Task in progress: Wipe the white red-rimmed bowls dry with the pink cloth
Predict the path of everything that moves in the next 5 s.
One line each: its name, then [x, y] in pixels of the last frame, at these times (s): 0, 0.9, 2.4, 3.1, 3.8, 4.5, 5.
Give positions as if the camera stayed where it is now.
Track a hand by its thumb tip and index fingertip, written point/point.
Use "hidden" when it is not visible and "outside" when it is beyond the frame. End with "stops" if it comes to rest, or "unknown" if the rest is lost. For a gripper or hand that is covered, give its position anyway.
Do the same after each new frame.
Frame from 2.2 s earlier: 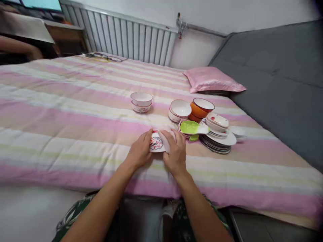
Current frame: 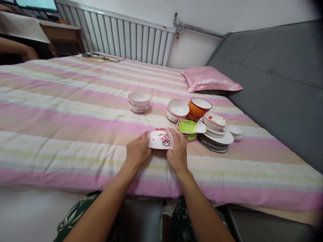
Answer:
left hand: [148, 144]/[148, 132] [147, 144]/[147, 145] [148, 142]/[148, 141] [145, 145]/[147, 146] stops

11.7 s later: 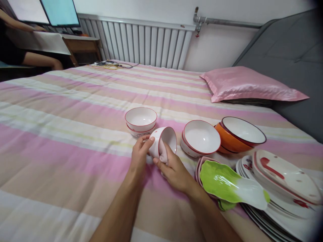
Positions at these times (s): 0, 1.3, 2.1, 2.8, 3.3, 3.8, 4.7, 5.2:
pink cloth: [163, 152] [163, 156] [160, 157] [161, 160] [176, 152] [180, 151] [183, 146] [182, 153]
left hand: [154, 137]/[154, 137] [152, 137]/[156, 135] [156, 139]/[156, 136] [157, 139]/[157, 134] [158, 140]/[157, 135] [171, 154]/[160, 134] stops
right hand: [154, 158]/[154, 139] [159, 161]/[154, 153] [153, 164]/[152, 155] [166, 166]/[157, 154] [164, 146]/[162, 141] [184, 136]/[169, 139] [184, 140]/[183, 135] [184, 144]/[182, 144]

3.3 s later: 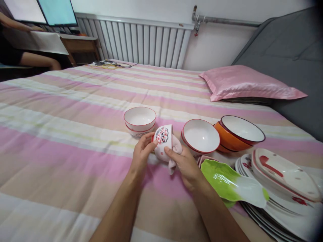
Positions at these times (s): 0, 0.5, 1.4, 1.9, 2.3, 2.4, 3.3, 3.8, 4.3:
white red-rimmed bowl with printed picture: [163, 141] [164, 142] [164, 142] [164, 142] [164, 142] [164, 142] [165, 145] [172, 149] [169, 148]
pink cloth: [175, 151] [179, 150] [182, 145] [181, 152] [175, 153] [175, 153] [175, 155] [184, 153] [180, 154]
left hand: [157, 140]/[156, 134] [170, 153]/[159, 133] [170, 152]/[159, 133] [171, 154]/[160, 133] [172, 156]/[160, 136] [174, 157]/[160, 136] unknown
right hand: [163, 146]/[161, 141] [183, 136]/[168, 139] [183, 139]/[182, 134] [183, 143]/[181, 143] [167, 149]/[177, 145] [167, 147]/[177, 145] [166, 150]/[179, 148] [177, 140]/[188, 143] [172, 146]/[184, 146]

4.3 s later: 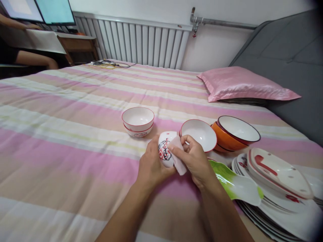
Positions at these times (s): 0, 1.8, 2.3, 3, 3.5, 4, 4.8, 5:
white red-rimmed bowl with printed picture: [167, 148] [163, 146] [163, 146] [162, 144] [163, 142] [166, 141] stops
pink cloth: [178, 154] [174, 155] [176, 155] [175, 158] [177, 154] [181, 149] [182, 146] [182, 145]
left hand: [176, 165]/[160, 135] [173, 162]/[159, 134] [176, 164]/[157, 134] [169, 162]/[152, 132] [171, 158]/[152, 138] [165, 158]/[158, 151] [168, 153]/[160, 146] [167, 152]/[159, 144]
right hand: [170, 146]/[181, 146] [166, 153]/[175, 149] [168, 143]/[173, 138] [166, 150]/[171, 146] [168, 151]/[172, 143] [173, 140]/[177, 137] stops

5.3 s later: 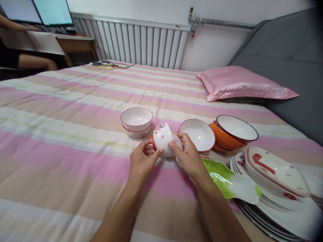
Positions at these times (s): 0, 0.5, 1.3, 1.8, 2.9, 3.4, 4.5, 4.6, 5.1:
white red-rimmed bowl with printed picture: [163, 140] [162, 139] [161, 138] [164, 139] [162, 141] [160, 140] [156, 141] [155, 140] [141, 133]
pink cloth: [177, 145] [176, 145] [173, 146] [177, 144] [175, 148] [173, 148] [167, 156] [168, 149] [185, 135]
right hand: [170, 142]/[172, 137] [169, 145]/[171, 137] [169, 143]/[165, 134] [173, 140]/[168, 138] [171, 146]/[169, 139] [169, 148]/[167, 142] [169, 163]/[163, 154] [173, 158]/[170, 148] [188, 137]/[195, 130]

